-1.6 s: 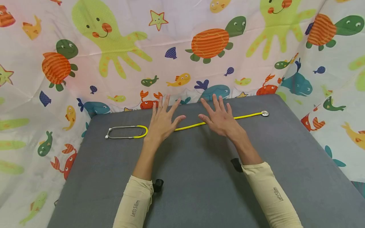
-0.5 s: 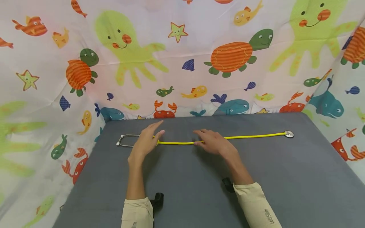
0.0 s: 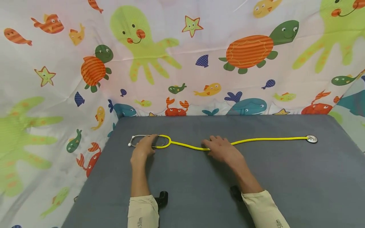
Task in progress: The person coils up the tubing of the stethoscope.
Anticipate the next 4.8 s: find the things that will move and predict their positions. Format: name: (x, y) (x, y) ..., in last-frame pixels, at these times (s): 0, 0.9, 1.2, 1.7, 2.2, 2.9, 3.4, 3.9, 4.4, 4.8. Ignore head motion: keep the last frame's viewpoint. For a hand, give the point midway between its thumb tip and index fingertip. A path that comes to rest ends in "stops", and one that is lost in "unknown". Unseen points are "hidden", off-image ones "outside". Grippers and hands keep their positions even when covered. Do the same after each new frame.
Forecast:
yellow stethoscope: (202, 149) (226, 115) (230, 109) (232, 123) (221, 133) (218, 132) (215, 133) (213, 132) (209, 130) (208, 132)
left hand: (159, 143) (181, 118) (186, 111) (197, 117) (214, 130) (214, 129) (212, 128) (211, 130) (207, 126) (209, 125)
right hand: (206, 149) (245, 121) (251, 118) (244, 125) (218, 134) (221, 125) (221, 124) (219, 124) (217, 126) (217, 126)

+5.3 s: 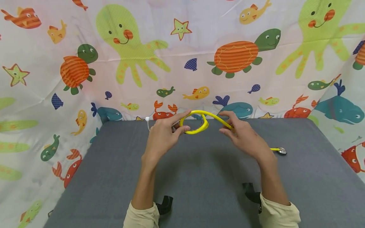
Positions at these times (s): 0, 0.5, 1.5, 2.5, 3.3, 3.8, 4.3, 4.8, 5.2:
yellow stethoscope: (196, 122) (189, 117) (203, 135) (209, 143) (206, 139) (208, 135) (205, 126) (199, 117) (189, 114)
left hand: (191, 120) (183, 116) (199, 133) (202, 137) (200, 136) (201, 131) (197, 121) (191, 113) (181, 111)
right hand: (220, 124) (227, 127) (200, 136) (203, 134) (209, 128) (213, 123) (210, 122) (198, 134) (195, 142)

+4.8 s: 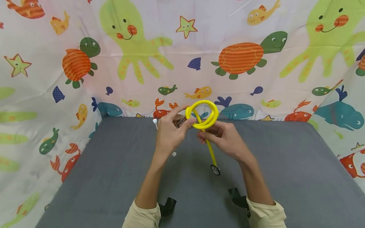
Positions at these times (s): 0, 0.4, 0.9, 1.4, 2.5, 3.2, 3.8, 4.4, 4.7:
yellow stethoscope: (202, 117) (192, 114) (199, 124) (207, 135) (213, 133) (218, 134) (211, 127) stops
left hand: (194, 113) (185, 111) (194, 119) (206, 132) (211, 131) (211, 133) (205, 127) stops
right hand: (201, 134) (197, 142) (209, 135) (210, 129) (224, 124) (218, 129) (217, 127) (211, 126) (216, 124)

